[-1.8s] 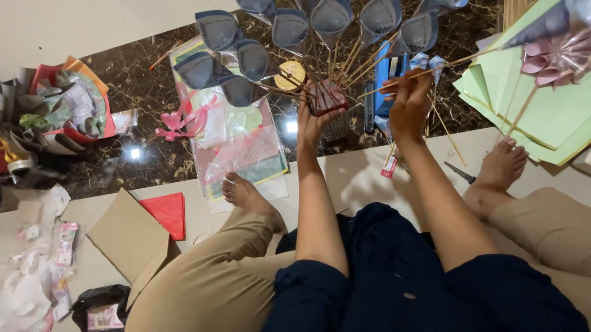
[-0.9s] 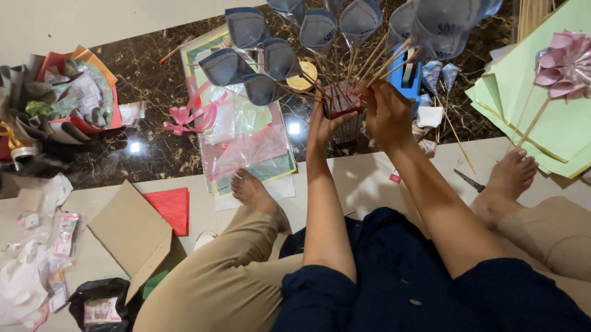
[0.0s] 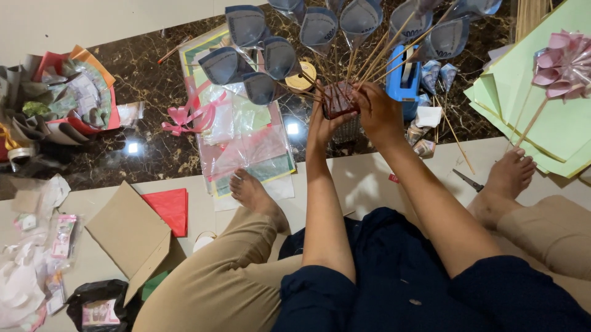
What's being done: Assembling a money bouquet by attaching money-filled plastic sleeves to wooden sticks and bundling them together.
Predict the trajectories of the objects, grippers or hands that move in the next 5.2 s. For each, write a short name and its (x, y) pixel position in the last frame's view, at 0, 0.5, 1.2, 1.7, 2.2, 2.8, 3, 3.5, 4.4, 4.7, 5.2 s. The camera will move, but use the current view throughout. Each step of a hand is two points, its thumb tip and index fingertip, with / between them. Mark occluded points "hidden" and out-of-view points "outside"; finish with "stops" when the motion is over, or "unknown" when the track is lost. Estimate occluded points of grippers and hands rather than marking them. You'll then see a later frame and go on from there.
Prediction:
money bouquet on red foam block: (339, 98) (342, 98) (349, 111) (353, 111) (349, 111) (351, 111) (357, 104) (347, 96) (344, 92) stops
blue banknote cone on stick: (425, 7) (484, 7) (464, 16) (455, 20) (432, 8) (440, 13) (492, 17) (551, 34) (465, 62) (467, 66) (478, 39)
left hand: (361, 112)/(320, 78) (360, 112)/(324, 80) (354, 138)/(345, 98) (356, 137)/(349, 94) (356, 137)/(347, 93) (358, 136)/(348, 94) (367, 132)/(349, 92) (357, 119)/(334, 83) (367, 100)/(320, 77) (361, 98)/(317, 76) (362, 98)/(317, 75)
right hand: (356, 91)/(355, 89) (366, 89)/(365, 85) (506, 46)/(505, 39) (475, 66)/(474, 56) (508, 114)/(506, 103) (441, 83)/(439, 73) (431, 87)/(430, 77) (466, 64)/(466, 63) (470, 139)/(468, 134) (452, 148)/(458, 147) (463, 129)/(468, 130)

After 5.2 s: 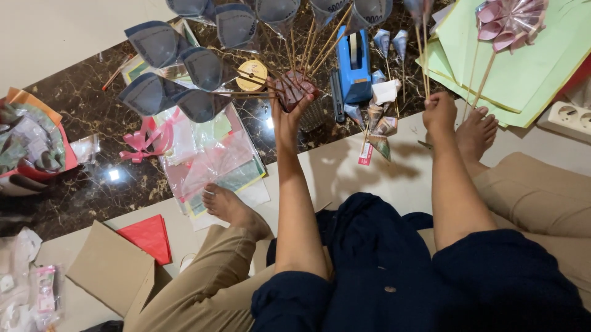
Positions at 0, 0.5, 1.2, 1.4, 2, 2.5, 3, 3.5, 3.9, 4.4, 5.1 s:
blue banknote cone on stick: (416, 11) (406, 52) stops
brownish banknote cone on stick: (375, 113) (375, 113) (406, 113) (408, 112) (409, 119) stops
blue banknote cone on stick: (385, 126) (385, 126) (385, 126) (385, 126) (380, 140) (460, 34) (351, 42) (332, 29) (334, 28) (336, 37) (298, 34)
left hand: (313, 92)/(266, 76) (316, 92)/(271, 77) (321, 92)/(283, 70) (322, 87)/(285, 67) (323, 94)/(284, 72) (315, 91)/(274, 86) (307, 102)/(293, 103) (317, 96)/(308, 93) stops
right hand: (426, 101)/(431, 100) (367, 124)/(376, 111) (409, 113)/(416, 111) (419, 111)/(418, 110) (371, 136)/(373, 133) (372, 73)/(381, 68) (316, 84)/(319, 80) (309, 78)/(311, 71) (309, 76)/(313, 69) (310, 78)/(314, 71) (300, 79)/(303, 73)

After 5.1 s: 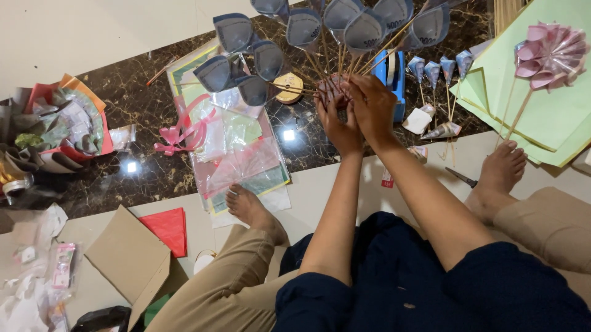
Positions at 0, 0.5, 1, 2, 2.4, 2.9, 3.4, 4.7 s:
brownish banknote cone on stick: (444, 131) (444, 131) (444, 131) (444, 131) (444, 131) (444, 131) (444, 131) (443, 107)
right hand: (341, 82)/(345, 76) (342, 78)/(347, 72) (340, 81)/(344, 76) (342, 84)/(346, 80) (341, 87)/(345, 84) (344, 91)/(347, 84) (338, 91)/(343, 86) (426, 129)/(432, 130)

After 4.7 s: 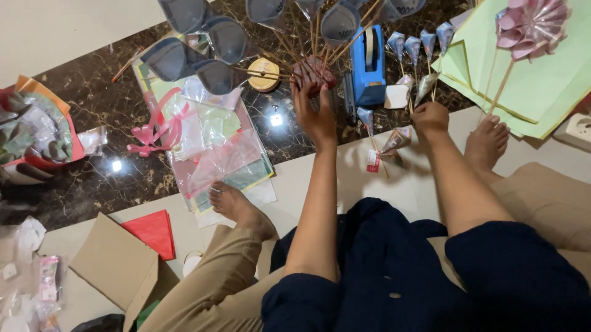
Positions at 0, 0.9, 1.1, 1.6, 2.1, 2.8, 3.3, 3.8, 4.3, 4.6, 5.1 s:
blue banknote cone on stick: (340, 24) (345, 21) (344, 23) (351, 21) (344, 28) (344, 31) stops
blue banknote cone on stick: (396, 43) (392, 49) outside (287, 54) (246, 43) (270, 50) (288, 39) (284, 30) (290, 26) stops
left hand: (322, 87)/(313, 83) (315, 85)/(306, 86) (315, 84)/(308, 86) (324, 91)/(320, 91) (315, 85)/(312, 82) (310, 82)/(309, 75) (314, 76)/(313, 70) (310, 75)/(310, 71) (312, 75)/(312, 71) stops
right hand: (411, 111)/(416, 112) (405, 112)/(410, 109) (414, 91)/(416, 83) (335, 103)/(335, 91) (321, 91)/(318, 83) (330, 88)/(324, 80) (331, 90)/(322, 82) (333, 90)/(321, 80) (334, 89)/(324, 79) (328, 85)/(325, 76) (326, 86)/(325, 81)

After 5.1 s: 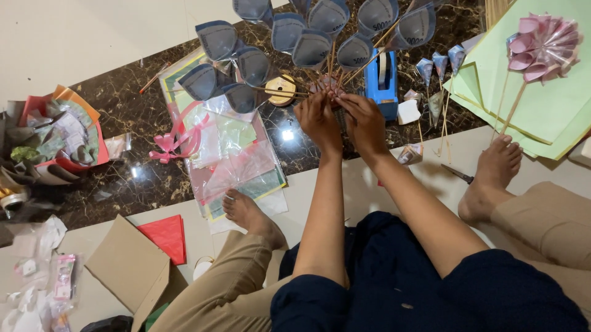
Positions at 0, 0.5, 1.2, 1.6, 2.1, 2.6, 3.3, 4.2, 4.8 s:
blue banknote cone on stick: (355, 53) (354, 48) (355, 47) (354, 47) (351, 46) (351, 49) (358, 43) (366, 41) (365, 42)
blue banknote cone on stick: (311, 50) (311, 61) (313, 60) (313, 60) (309, 63) (308, 66) (314, 58) (324, 56) (323, 57)
blue banknote cone on stick: (378, 134) (378, 134) (378, 134) (378, 134) (378, 134) (378, 134) (378, 134) (382, 135) (382, 119)
pinkish banknote cone on stick: (410, 154) (410, 154) (410, 154) (410, 154) (410, 154) (410, 154) (398, 161) (408, 159) (418, 157)
left hand: (327, 93)/(328, 92) (328, 94)/(328, 93) (329, 94)/(328, 96) (329, 96)/(328, 97) (328, 97)/(327, 92) (329, 103)/(310, 103) (334, 101)/(314, 94) (328, 102)/(324, 100) (329, 105)/(326, 104)
right hand: (339, 103)/(337, 98) (348, 107)/(334, 96) (345, 108)/(335, 96) (346, 109)/(335, 95) (386, 109)/(384, 101) (437, 134)/(442, 128) (390, 156)/(392, 154) (382, 160)/(391, 155) (385, 143)/(387, 140)

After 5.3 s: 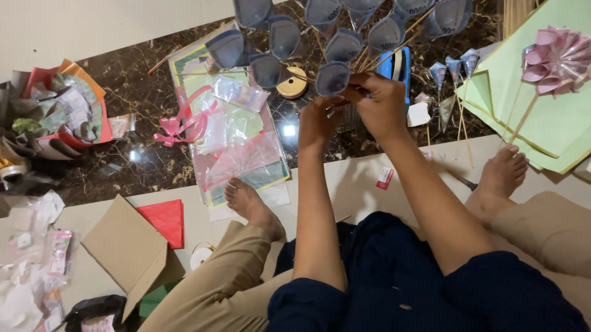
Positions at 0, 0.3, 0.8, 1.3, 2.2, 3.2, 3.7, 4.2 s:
blue banknote cone on stick: (386, 34) (388, 35) (384, 41) (379, 47) (376, 50) (376, 49) (360, 44) (358, 39)
blue banknote cone on stick: (344, 47) (345, 47) (341, 53) (336, 59) (333, 62) (333, 61) (317, 57) (313, 52)
blue banknote cone on stick: (332, 79) (319, 87) (309, 89) (303, 74) (298, 80) (301, 83) (308, 99) (336, 130)
left hand: (342, 115)/(344, 102) (340, 103)/(338, 102) (332, 104)/(331, 102) (332, 94)/(331, 97) (332, 95)/(331, 97) (335, 95)/(333, 100) (348, 103)/(346, 109) (374, 117)/(352, 106)
right hand: (341, 84)/(340, 80) (337, 83)/(332, 82) (339, 93)/(340, 86) (355, 103)/(350, 95) (354, 100)/(351, 95) (357, 101)/(351, 96) (347, 107)/(342, 105) (391, 112)/(392, 111)

